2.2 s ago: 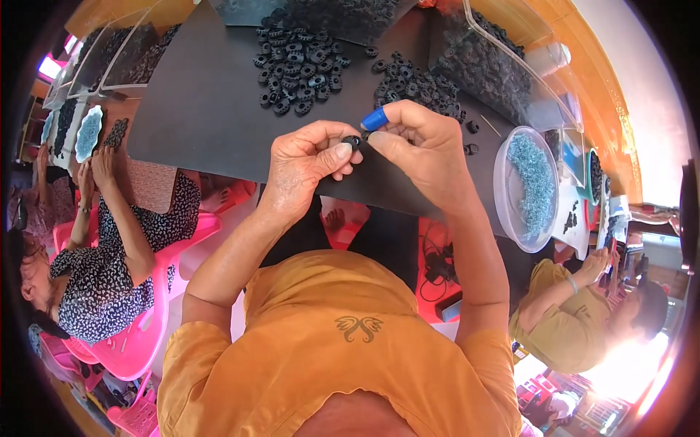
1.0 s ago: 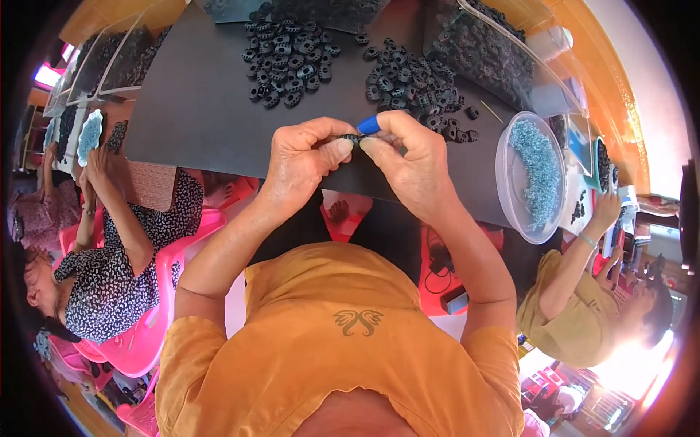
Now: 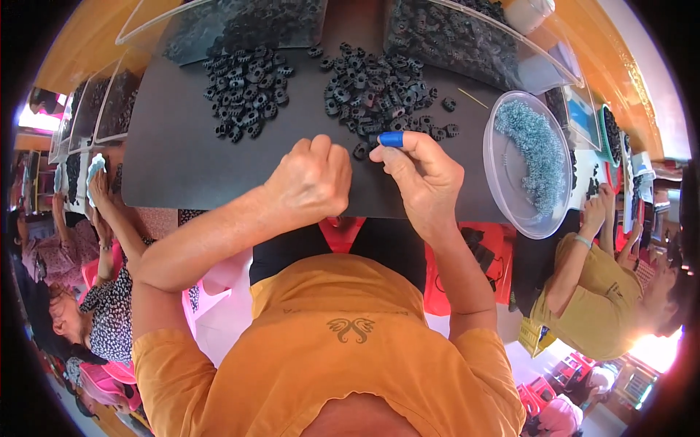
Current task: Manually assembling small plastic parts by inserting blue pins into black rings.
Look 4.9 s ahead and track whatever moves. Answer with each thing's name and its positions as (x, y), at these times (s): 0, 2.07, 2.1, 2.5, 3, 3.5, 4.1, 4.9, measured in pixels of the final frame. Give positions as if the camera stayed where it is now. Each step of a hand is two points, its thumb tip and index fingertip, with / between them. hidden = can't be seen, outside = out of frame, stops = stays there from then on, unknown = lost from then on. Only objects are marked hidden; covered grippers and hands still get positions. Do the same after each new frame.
black plastic ring: (360, 152) (389, 164) (387, 164) (369, 168) (358, 179) (365, 178) stops
left hand: (329, 180)/(325, 171) (389, 171)/(392, 153) (388, 173)/(388, 156) (369, 173)/(373, 157) (359, 189)/(361, 173) (356, 183)/(365, 169) (365, 185)/(363, 171) (362, 181)/(363, 169)
right hand: (383, 153)/(385, 143) (404, 164)/(407, 152) (402, 165)/(404, 154) (391, 173)/(390, 165) (426, 182)/(423, 173) (500, 176)/(504, 170) (507, 161)/(511, 160) (496, 151)/(501, 148)

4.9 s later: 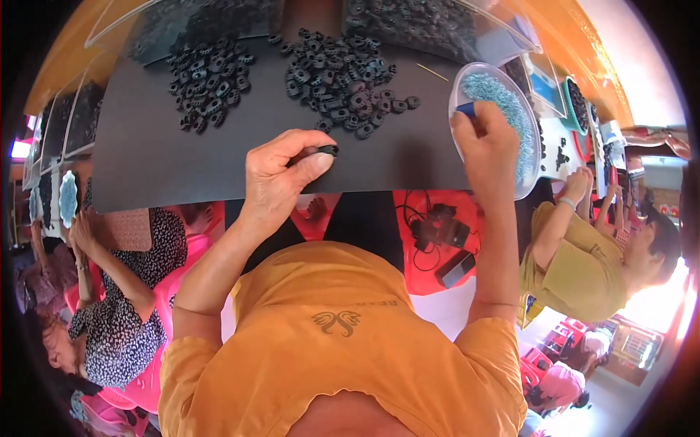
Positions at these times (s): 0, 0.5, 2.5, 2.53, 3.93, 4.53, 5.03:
left hand: (326, 159)/(327, 147) (337, 162)/(338, 149) (325, 156)/(328, 141) (325, 157)/(328, 141) (289, 141)/(288, 137) (295, 159)/(295, 148) outside
right hand: (459, 118)/(463, 116) (357, 159)/(361, 149) (345, 149)/(343, 142) (345, 150)/(343, 143) (358, 149)/(362, 137) (383, 138)/(380, 135) (417, 158)/(419, 151)

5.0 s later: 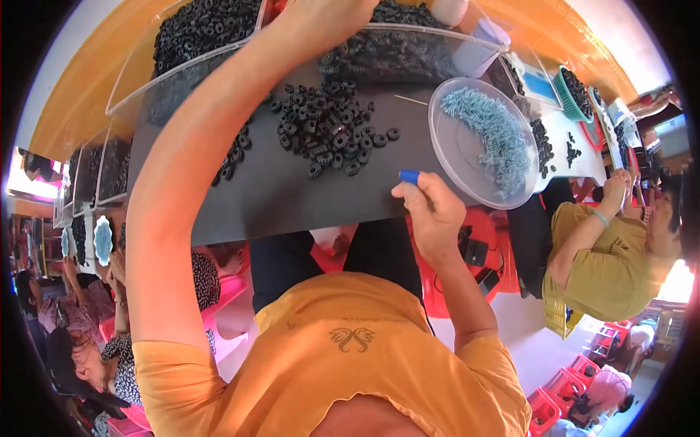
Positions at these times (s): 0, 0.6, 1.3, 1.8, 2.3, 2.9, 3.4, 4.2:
black plastic ring: (315, 170) (308, 171) (312, 199) (320, 202) (321, 203) (320, 202) (331, 187) (334, 198)
left hand: outside (315, 177)/(303, 165) (318, 201)/(307, 192) (323, 204)/(311, 196) (326, 205)/(312, 197) (324, 206)/(311, 197) (336, 190)/(331, 181) (340, 204)/(341, 183)
right hand: (406, 189)/(406, 182) (418, 190)/(425, 185) (500, 155)/(506, 155) (477, 158)/(481, 157) (470, 158)/(474, 153) (450, 123)/(451, 119) (450, 134)/(456, 132) (351, 193)/(351, 186)

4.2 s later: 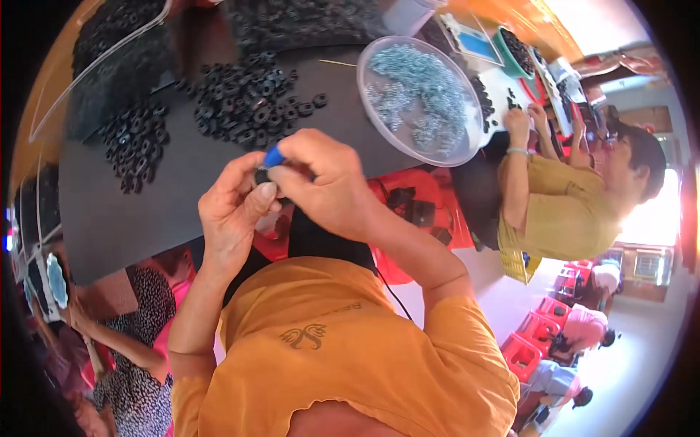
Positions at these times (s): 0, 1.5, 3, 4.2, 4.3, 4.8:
black plastic ring: (262, 177) (247, 176) (229, 170) (228, 179) (227, 180) (238, 177)
left hand: (270, 183)/(268, 159) (244, 179)/(245, 167) (227, 173)/(229, 163) (226, 182)/(225, 171) (226, 183)/(226, 171) (232, 181)/(235, 167)
right hand: (280, 167)/(279, 160) (302, 166)/(308, 162) (282, 138)/(278, 127) (276, 174)/(262, 161) (277, 178)/(262, 164) (256, 163)/(256, 152)

